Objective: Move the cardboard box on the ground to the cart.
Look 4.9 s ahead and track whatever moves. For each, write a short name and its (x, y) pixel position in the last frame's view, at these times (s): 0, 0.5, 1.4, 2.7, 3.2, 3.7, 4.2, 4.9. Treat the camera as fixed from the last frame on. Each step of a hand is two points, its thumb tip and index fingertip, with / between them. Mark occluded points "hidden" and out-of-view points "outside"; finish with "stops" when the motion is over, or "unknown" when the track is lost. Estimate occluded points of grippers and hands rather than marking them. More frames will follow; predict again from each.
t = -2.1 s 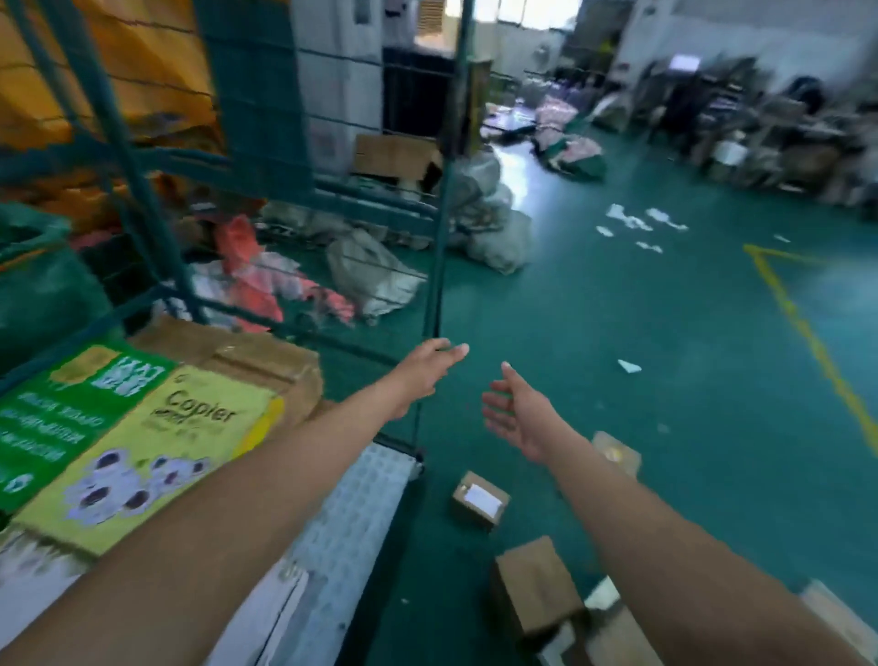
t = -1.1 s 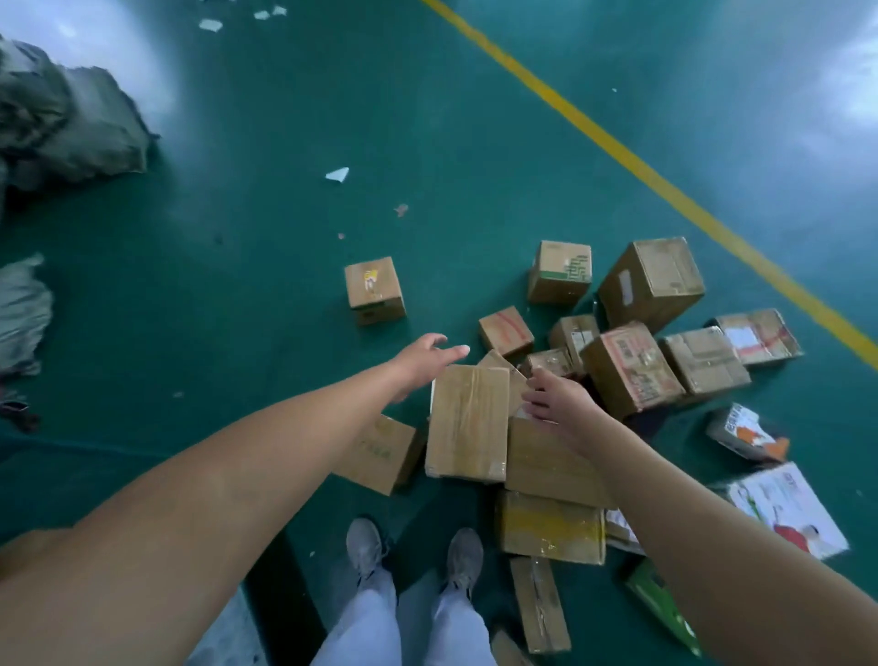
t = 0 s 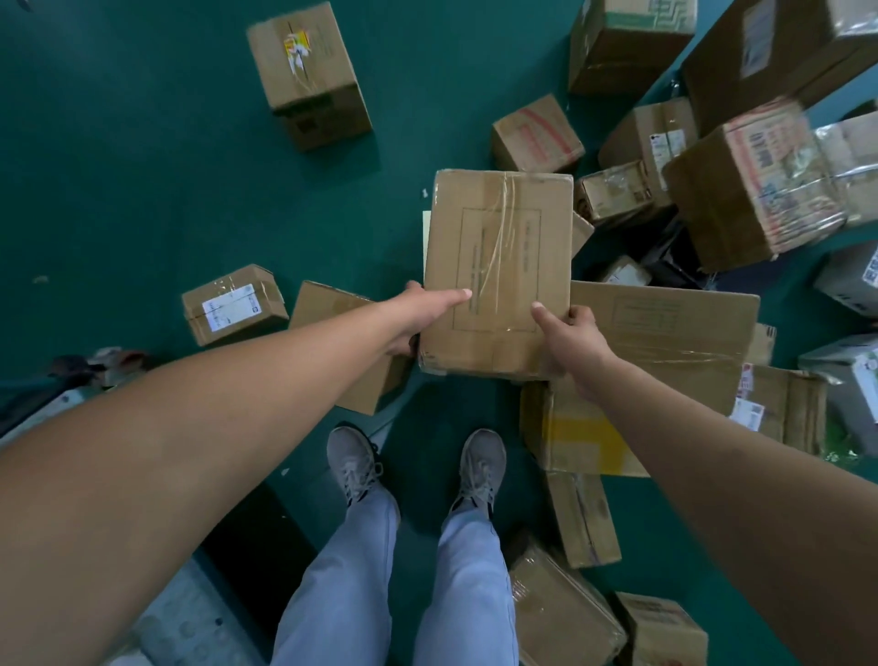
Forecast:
taped brown cardboard box with green stamp: (497, 272) (389, 180) hidden hidden hidden outside outside outside
left hand: (473, 287)/(417, 290) (289, 152)/(209, 171) unknown
right hand: (537, 306)/(562, 309) (440, 110)/(506, 82) unknown

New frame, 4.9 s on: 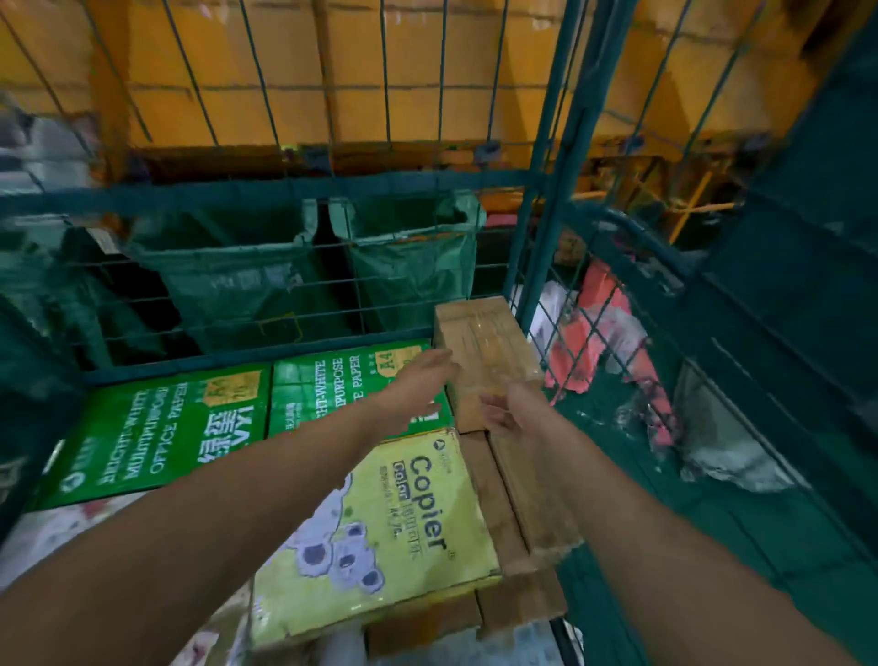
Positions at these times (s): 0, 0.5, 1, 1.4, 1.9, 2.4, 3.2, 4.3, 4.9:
left hand: (464, 365)/(458, 356) (548, 656)/(556, 646) unknown
right hand: (499, 379)/(490, 383) (586, 623)/(549, 614) unknown

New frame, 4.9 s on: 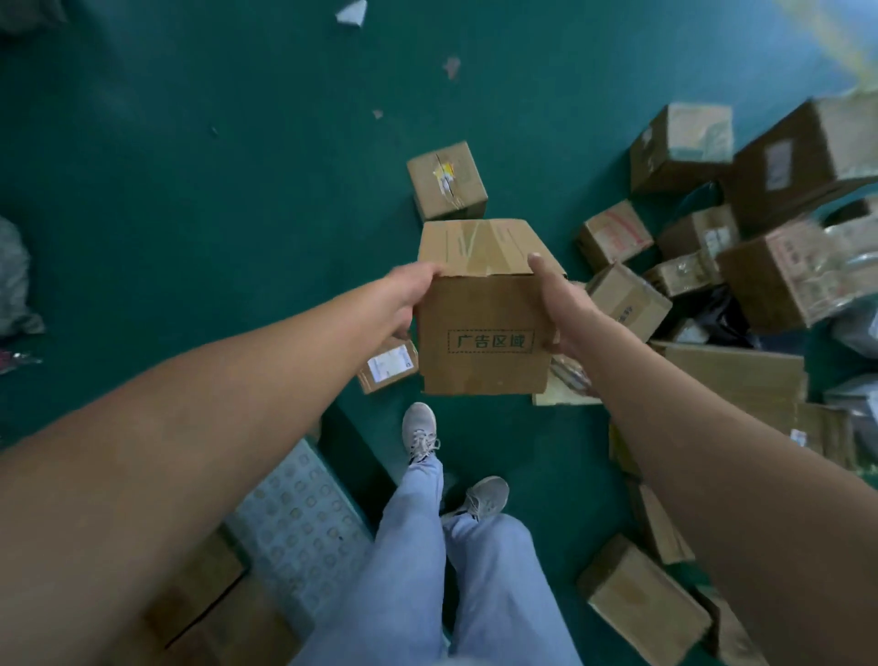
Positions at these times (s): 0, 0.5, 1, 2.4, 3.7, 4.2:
taped brown cardboard box with green stamp: (484, 309) (431, 312) (432, 649) outside outside outside
left hand: (445, 272)/(444, 287) (341, 292)/(333, 334) outside outside outside outside
right hand: (530, 248)/(552, 286) (473, 206)/(534, 212) (290, 655)/(406, 511) outside outside outside

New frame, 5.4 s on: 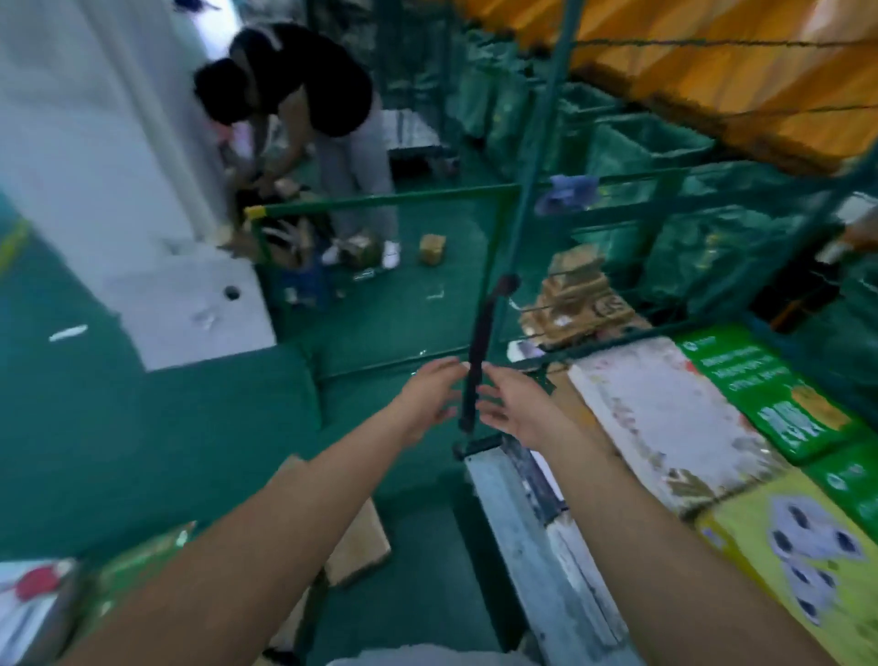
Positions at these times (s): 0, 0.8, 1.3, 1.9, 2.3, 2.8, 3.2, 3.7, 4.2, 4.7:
long cardboard box with green stripe pattern: hidden outside outside outside outside outside outside outside outside (134, 619)
left hand: (474, 371)/(467, 365) (272, 445)/(268, 447) (214, 551)/(214, 560) outside outside outside outside outside outside outside
right hand: (481, 367)/(476, 378) (316, 411)/(318, 418) (269, 482)/(275, 487) (70, 664)/outside outside outside outside outside outside (121, 542)/(176, 495)

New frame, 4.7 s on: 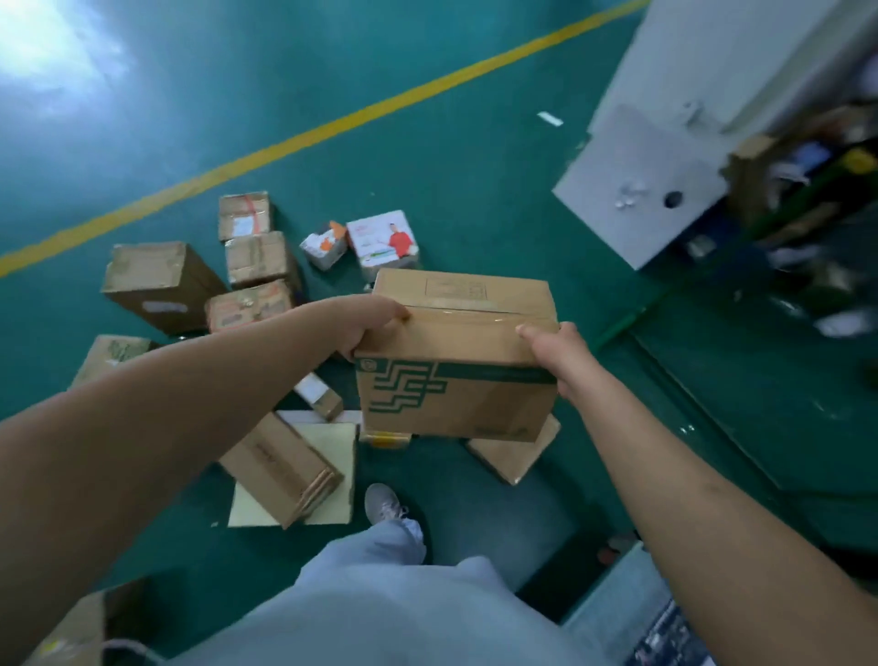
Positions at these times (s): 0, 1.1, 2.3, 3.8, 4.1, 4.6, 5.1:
long cardboard box with green stripe pattern: (458, 354) outside outside outside outside outside outside
left hand: (411, 320)/(387, 332) outside outside outside outside unknown
right hand: (516, 322)/(552, 328) outside outside outside outside unknown

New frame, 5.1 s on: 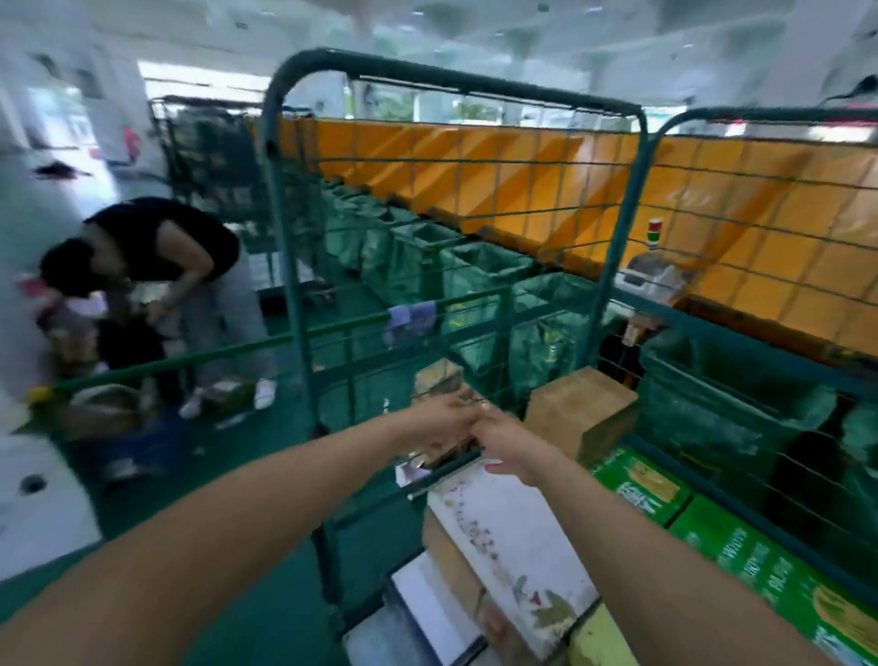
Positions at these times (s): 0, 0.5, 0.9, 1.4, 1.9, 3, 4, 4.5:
left hand: (487, 413)/(473, 435) (215, 530)/(213, 556) outside outside outside unknown
right hand: (471, 431)/(467, 420) (173, 581)/(211, 572) outside outside outside unknown

